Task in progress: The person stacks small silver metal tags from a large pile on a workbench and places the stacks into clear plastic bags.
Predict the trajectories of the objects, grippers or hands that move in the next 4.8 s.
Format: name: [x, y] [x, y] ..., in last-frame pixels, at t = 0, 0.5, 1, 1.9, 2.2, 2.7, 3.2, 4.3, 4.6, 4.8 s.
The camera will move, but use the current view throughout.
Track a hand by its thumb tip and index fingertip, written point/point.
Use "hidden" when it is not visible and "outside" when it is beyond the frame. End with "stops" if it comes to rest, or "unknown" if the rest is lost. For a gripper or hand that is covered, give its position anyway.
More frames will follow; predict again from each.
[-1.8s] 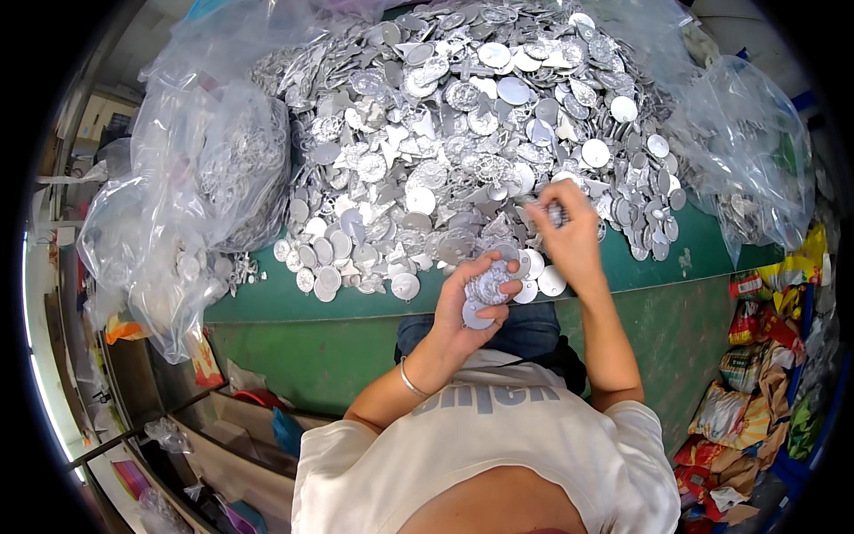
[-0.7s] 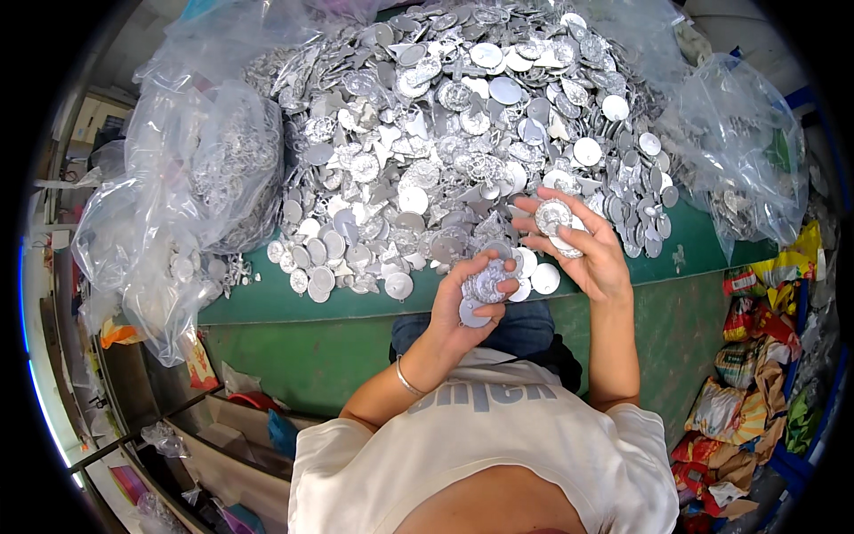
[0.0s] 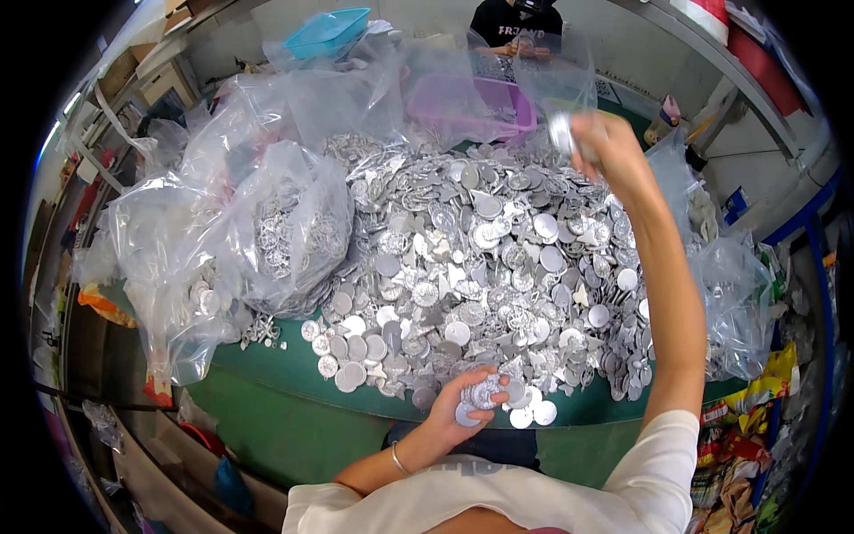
stack of embossed silver tags: [479, 398] [453, 386] [449, 376] [484, 369] [473, 345] [468, 340] [469, 340] [499, 380] [509, 403] [509, 407]
small stack of round silver tags: [564, 133] [536, 26] hidden hidden hidden hidden [564, 24] [601, 272] [595, 340] [592, 346]
clear plastic bag: [555, 88] [551, 93] [563, 98] [555, 100] [557, 105] [579, 117] [575, 130] stops
left hand: [482, 374]/[492, 369] [452, 366]/[459, 360] [445, 356]/[455, 350] [485, 349]/[495, 345] [471, 330]/[483, 326] [467, 328]/[478, 327] [475, 335]/[483, 327] [503, 351]/[512, 349] [514, 376]/[522, 375] [513, 382]/[521, 379]
right hand: [575, 124]/[566, 135] [535, 18]/[535, 17] [524, 28]/[525, 29] [547, 50]/[536, 46] [553, 103]/[553, 102] [552, 131]/[551, 127] [554, 24]/[563, 26] [563, 335]/[576, 333] [585, 339]/[594, 336] [594, 353]/[601, 351]

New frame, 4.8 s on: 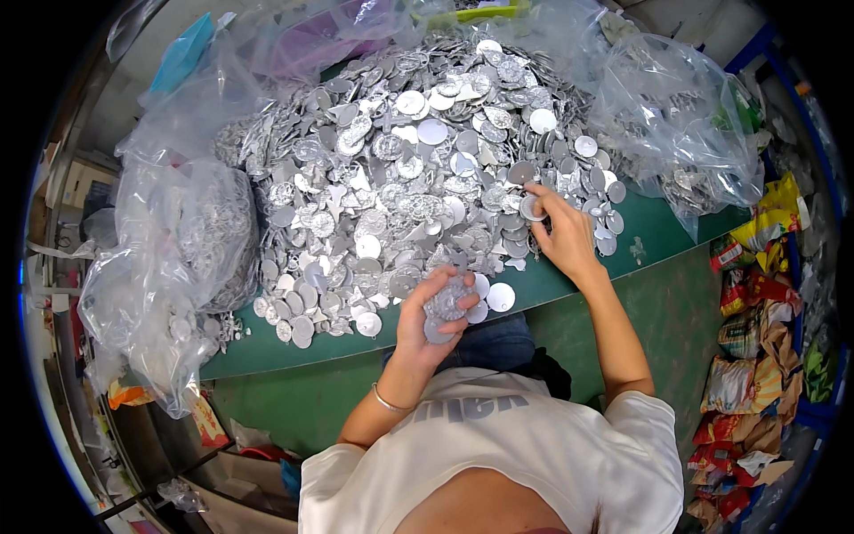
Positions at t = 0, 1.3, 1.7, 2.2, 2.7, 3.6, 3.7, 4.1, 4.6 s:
stack of embossed silver tags: [447, 306] [431, 331] [439, 345] [444, 342] [450, 348] [414, 357] [410, 354] [409, 345] [410, 343]
small stack of round silver tags: [532, 207] [519, 267] [509, 279] [503, 269] [522, 255] [424, 278] [418, 278] [445, 252] [454, 284]
left hand: [440, 276]/[449, 270] [424, 302]/[433, 296] [435, 318]/[450, 304] [442, 315]/[458, 301] [450, 323]/[467, 309] [406, 333]/[415, 322] [403, 331]/[410, 320] [398, 320]/[410, 311] [395, 317]/[408, 305]
right hand: [539, 215]/[544, 210] [503, 268]/[505, 259] [485, 283]/[502, 278] [504, 285]/[512, 282] [514, 263]/[519, 239] [408, 287]/[406, 271] [409, 283]/[408, 271] [438, 246]/[439, 241] [437, 284]/[436, 284]

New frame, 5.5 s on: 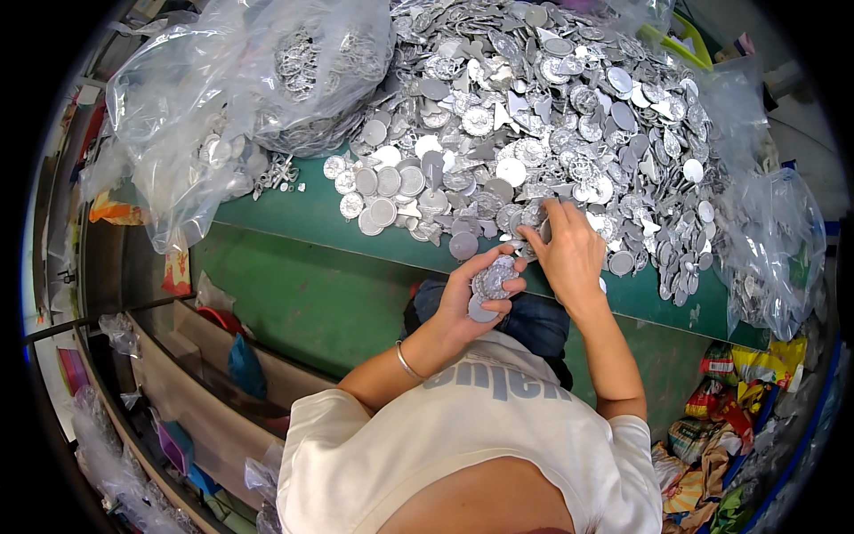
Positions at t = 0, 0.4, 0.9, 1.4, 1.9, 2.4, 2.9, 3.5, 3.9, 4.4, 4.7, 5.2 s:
stack of embossed silver tags: [491, 286] [489, 282] [486, 282] [487, 281] [478, 283] [483, 268] [488, 213] [355, 246] [335, 254] [322, 261] [334, 263] [249, 244]
small stack of round silver tags: [544, 230] [582, 223] [520, 218] [531, 209] [539, 208] [548, 206] [492, 211] [359, 231] [340, 241] [326, 251] [342, 258] hidden
left hand: [492, 252]/[508, 250] [486, 251]/[505, 247] [484, 249]/[503, 245] [482, 248]/[503, 241] [474, 251]/[494, 245] [476, 237]/[491, 229] [455, 209]/[468, 195] [362, 235]/[363, 218] [351, 231]/[340, 219] [335, 250]/[343, 234] [315, 235]/[333, 226] [225, 240]/[237, 220]
right hand: [528, 231]/[547, 210] [585, 218]/[571, 200] [515, 219]/[520, 201] [539, 220]/[526, 198] [527, 212]/[523, 204] [545, 172]/[535, 181] [461, 219]/[472, 192] [342, 257]/[335, 226] [316, 281]/[307, 240] [309, 288]/[297, 254] [329, 266]/[317, 240] [379, 277]/[369, 279]

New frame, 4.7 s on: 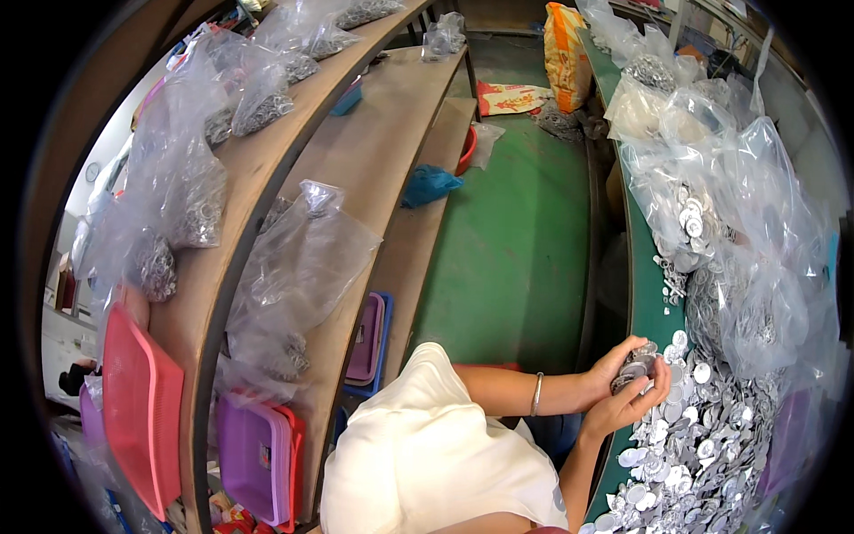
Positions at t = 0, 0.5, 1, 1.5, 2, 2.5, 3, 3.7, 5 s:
stack of embossed silver tags: [635, 368] [643, 275] [708, 207] [720, 226] stops
stack of patterned silver discs: hidden hidden hidden hidden hidden [677, 340] [674, 333] [656, 351] [662, 319]
left hand: [644, 338]/[649, 354] [640, 242]/[652, 253] [712, 183]/[711, 186] [719, 208]/[720, 202] [657, 374]/[681, 359] [662, 352]/[683, 337] [671, 338]/[685, 330] [655, 357]/[662, 344] [668, 318]/[674, 318]
right hand: [647, 378]/[660, 360] [612, 398]/[610, 390] [600, 396]/[599, 389] [615, 425]/[616, 418] [671, 404]/[692, 399] [698, 379]/[711, 375] [702, 400]/[710, 387] [684, 418]/[688, 416] [689, 375]/[691, 383]

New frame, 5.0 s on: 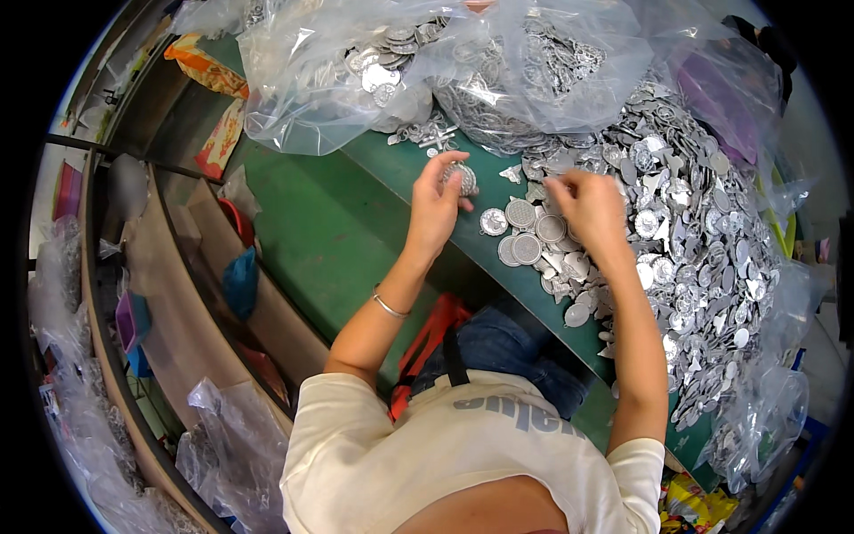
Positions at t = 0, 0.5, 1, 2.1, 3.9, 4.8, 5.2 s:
stack of patterned silver discs: [459, 179] [494, 226] [480, 230] [551, 318] [669, 379] hidden hidden
left hand: [462, 171]/[470, 162] [496, 240]/[497, 210] [490, 204]/[497, 209] [565, 286]/[580, 298] [679, 379]/[682, 374] [666, 338]/[663, 341] [666, 351]/[659, 349]
right hand: [548, 186]/[561, 186] [528, 255]/[529, 234] [596, 249]/[606, 245] [613, 288]/[617, 277] [688, 396]/[695, 402] [679, 385]/[684, 385] [679, 386]/[685, 388]

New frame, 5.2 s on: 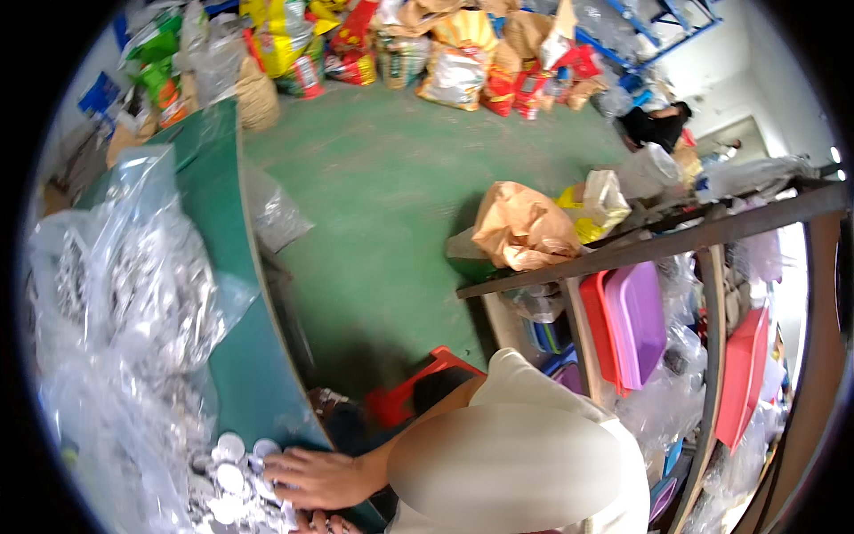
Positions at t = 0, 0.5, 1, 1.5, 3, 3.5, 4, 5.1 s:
stack of patterned silver discs: hidden outside outside [348, 533] [341, 532] hidden hidden outside
small stack of plain silver discs: hidden hidden [219, 449] [230, 409] [222, 419] [230, 435] [205, 429] [252, 487]
left hand: [313, 529]/[308, 514] outside outside [319, 532]/[308, 516] [330, 523]/[313, 508] [254, 516]/[229, 506] [209, 484]/[194, 476] outside
right hand: [301, 505]/[283, 489] [297, 479]/[283, 477] [232, 457]/[216, 447] [237, 413]/[222, 389] [217, 426]/[215, 403] [212, 432]/[207, 435] [210, 431]/[196, 430] [203, 484]/[228, 491]

